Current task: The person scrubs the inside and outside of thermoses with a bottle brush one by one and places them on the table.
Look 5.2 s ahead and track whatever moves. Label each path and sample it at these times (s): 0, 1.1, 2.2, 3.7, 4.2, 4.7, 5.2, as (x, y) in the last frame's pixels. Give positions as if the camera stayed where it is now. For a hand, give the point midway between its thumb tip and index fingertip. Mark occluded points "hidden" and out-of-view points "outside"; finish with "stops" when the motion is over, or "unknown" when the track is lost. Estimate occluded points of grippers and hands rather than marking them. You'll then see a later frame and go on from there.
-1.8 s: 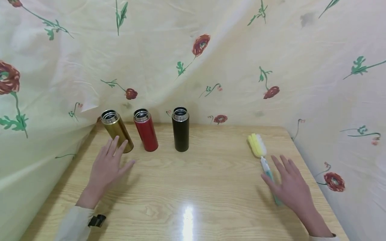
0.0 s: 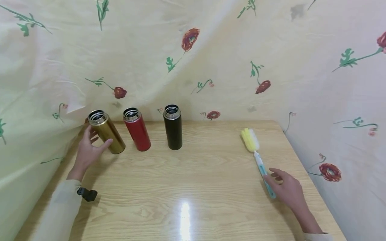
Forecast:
gold thermos: (108, 133) (108, 131) (108, 132) (109, 142) (118, 150) (131, 153) (145, 156)
bottle brush with yellow sponge head and blue handle: (259, 161) (259, 160) (273, 152) (286, 149) (281, 146) (281, 142) (277, 136)
left hand: (110, 131) (110, 130) (110, 129) (112, 140) (122, 149) (137, 151) (152, 153)
right hand: (273, 172) (275, 179) (302, 160) (321, 145) (316, 139) (315, 133) (314, 125)

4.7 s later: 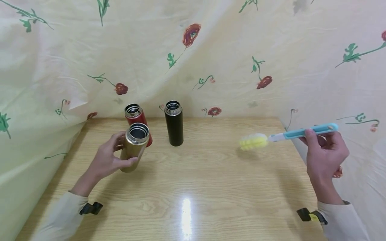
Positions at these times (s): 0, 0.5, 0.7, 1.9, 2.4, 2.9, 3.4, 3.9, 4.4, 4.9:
gold thermos: (133, 149) (147, 151) (151, 151) (170, 156) (171, 158) (173, 158) stops
bottle brush with yellow sponge head and blue handle: (283, 137) (278, 130) (277, 126) (256, 108) (245, 111) (242, 113) (237, 115) (231, 117) (226, 119) (224, 121)
left hand: (139, 147) (154, 149) (158, 150) (178, 154) (180, 155) (182, 156) stops
right hand: (317, 129) (316, 120) (316, 116) (302, 84) (288, 87) (283, 89) (276, 91) (266, 92) (261, 95) (257, 97)

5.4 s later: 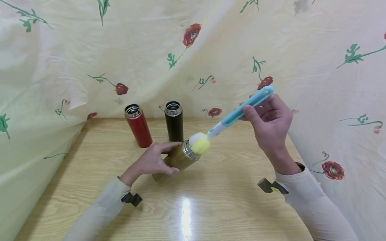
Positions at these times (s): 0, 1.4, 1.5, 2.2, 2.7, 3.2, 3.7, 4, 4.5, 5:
gold thermos: (176, 161) (176, 162) (176, 162) (176, 163) (176, 163) (178, 163) (180, 162) (182, 162) stops
bottle brush with yellow sponge head and blue handle: (221, 126) (216, 130) (215, 131) (213, 134) (211, 136) (208, 138) (200, 144) stops
right hand: (254, 104) (247, 111) (247, 112) (244, 115) (241, 118) (237, 120) (225, 128) (221, 130) (223, 128) (225, 127)

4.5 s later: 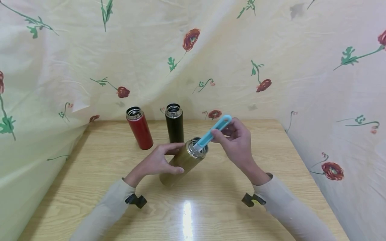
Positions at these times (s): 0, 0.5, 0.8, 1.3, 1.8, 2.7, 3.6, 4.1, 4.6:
bottle brush with yellow sponge head and blue handle: (199, 146) (200, 145) (201, 144) (203, 144) (207, 141) (208, 141) (201, 146) stops
right hand: (222, 129) (223, 128) (224, 127) (227, 126) (234, 121) (235, 121) (223, 131) stops

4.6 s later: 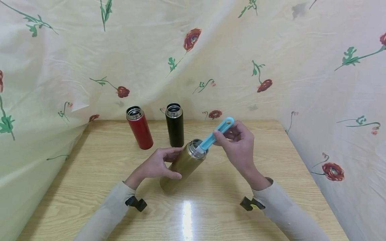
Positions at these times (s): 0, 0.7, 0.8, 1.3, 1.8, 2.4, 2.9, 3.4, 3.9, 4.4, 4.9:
right hand: (224, 131) (229, 127) (232, 125) (235, 123) (235, 120) (230, 125) (222, 132) (224, 132) (229, 128) (235, 124) (237, 123)

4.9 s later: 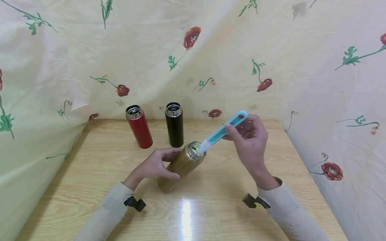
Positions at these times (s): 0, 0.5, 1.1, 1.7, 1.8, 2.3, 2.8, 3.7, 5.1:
bottle brush with yellow sponge head and blue handle: (206, 144) (204, 147) (203, 147) (198, 152) (198, 152) (199, 152) (205, 147) (207, 145) (216, 136)
right hand: (236, 122) (232, 126) (231, 126) (221, 135) (221, 135) (223, 132) (233, 124) (236, 118) (252, 112)

